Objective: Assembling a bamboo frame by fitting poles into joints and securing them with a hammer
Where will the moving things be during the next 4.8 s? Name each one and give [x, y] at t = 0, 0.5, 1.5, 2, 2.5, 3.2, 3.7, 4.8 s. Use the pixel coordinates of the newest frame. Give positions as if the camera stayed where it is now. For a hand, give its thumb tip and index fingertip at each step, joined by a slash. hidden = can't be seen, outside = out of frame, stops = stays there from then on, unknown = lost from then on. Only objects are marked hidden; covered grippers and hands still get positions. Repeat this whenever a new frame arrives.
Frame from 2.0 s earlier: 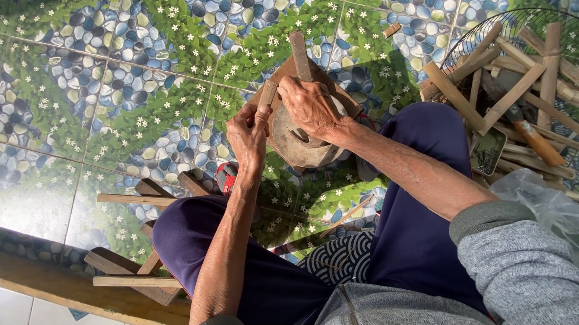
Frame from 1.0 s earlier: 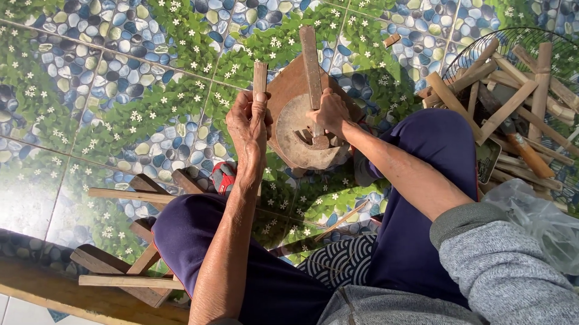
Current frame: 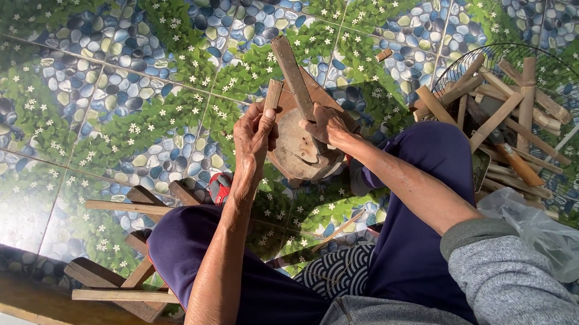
single bamboo slat: [263, 134] [278, 143] [260, 144] [278, 143] [287, 140] [290, 127] [243, 142] [245, 144]
L-shaped bamboo frame piece: [466, 146] [466, 146] [466, 146] [466, 146] [469, 146] [517, 117] [383, 70] [351, 98]
left hand: [272, 108]/[280, 111] [283, 116]/[299, 121] [271, 111]/[273, 106] [287, 111]/[287, 99] [298, 111]/[296, 101] [300, 108]/[301, 91] [251, 111]/[256, 103] [286, 132]/[292, 121]
right hand: [300, 125]/[315, 100] [305, 125]/[313, 100] [325, 102]/[329, 91] [515, 117]/[513, 116] [475, 136]/[477, 145] [518, 100]/[515, 95] [379, 46]/[373, 51] [331, 89]/[332, 91]

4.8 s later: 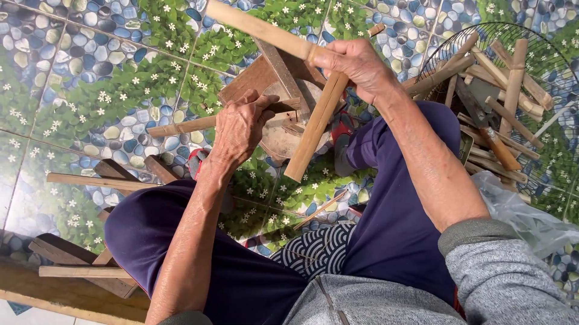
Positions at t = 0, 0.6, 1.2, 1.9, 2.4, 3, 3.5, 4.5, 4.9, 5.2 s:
single bamboo slat: [223, 119] [219, 105] [199, 68] [202, 63] [217, 72] [223, 74] [212, 65] [203, 50] [199, 51] [198, 49]
L-shaped bamboo frame piece: [340, 72] [313, 92] [306, 92] [370, 39] [365, 41] [361, 45] stops
left hand: [269, 107]/[275, 96] [264, 97]/[258, 85] [252, 78]/[254, 78] [240, 87]/[241, 92] [250, 98]/[248, 97] [252, 102]/[254, 96] [248, 99]/[247, 101] [247, 98]/[247, 100] stops
right hand: [318, 61]/[319, 64] [285, 87]/[290, 84] [274, 79]/[282, 77] [348, 20]/[351, 22] [350, 25]/[364, 10] [348, 31]/[363, 16] [351, 19]/[338, 20] [355, 14]/[338, 14] [363, 9]/[339, 15] [359, 10]/[338, 14]

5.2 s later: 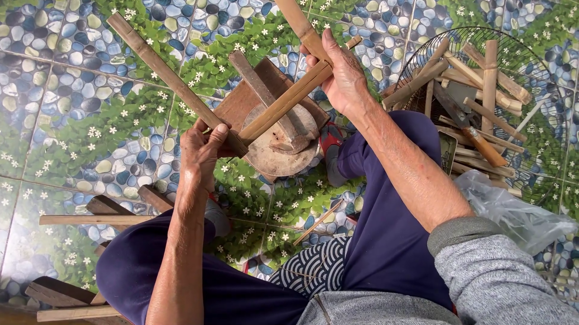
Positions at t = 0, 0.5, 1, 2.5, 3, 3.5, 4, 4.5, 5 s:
single bamboo slat: [177, 85] [183, 85] [188, 92] [179, 81] [177, 83] [190, 74] stops
L-shaped bamboo frame piece: [329, 65] [331, 67] [328, 66] [318, 72] [310, 83] [308, 113] [309, 108] [309, 105] [318, 103]
left hand: [226, 127]/[227, 124] [231, 128]/[232, 126] [227, 125]/[229, 125] [208, 119]/[200, 100] [210, 122]/[198, 104] [211, 124]/[204, 104] [212, 120]/[208, 108] [214, 116]/[209, 109] [214, 121]/[203, 113]
right hand: [327, 34]/[310, 38] [328, 35]/[312, 38] [321, 39]/[304, 44] [306, 52]/[294, 48] [290, 70]/[287, 60] [262, 126]/[253, 110] [266, 116]/[254, 103] [263, 109]/[252, 95] [268, 111]/[258, 99]

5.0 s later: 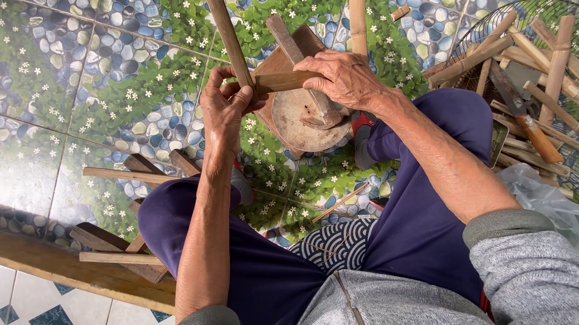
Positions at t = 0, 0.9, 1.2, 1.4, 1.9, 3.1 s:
single bamboo slat: [230, 38] [233, 36] [248, 28] [246, 28] [236, 29] [236, 30]
L-shaped bamboo frame piece: [360, 75] [355, 76] [351, 75] [352, 74] [348, 76] [333, 84]
left hand: [250, 87]/[240, 78] [250, 84]/[239, 74] [245, 80]/[241, 67] [247, 81]/[241, 66] [235, 74]/[230, 66] [231, 72]/[225, 58]
right hand: [306, 81]/[296, 67] [300, 78]/[291, 64] [296, 79]/[287, 66] [298, 78]/[289, 64] [293, 79]/[285, 63] [284, 83]/[276, 69]

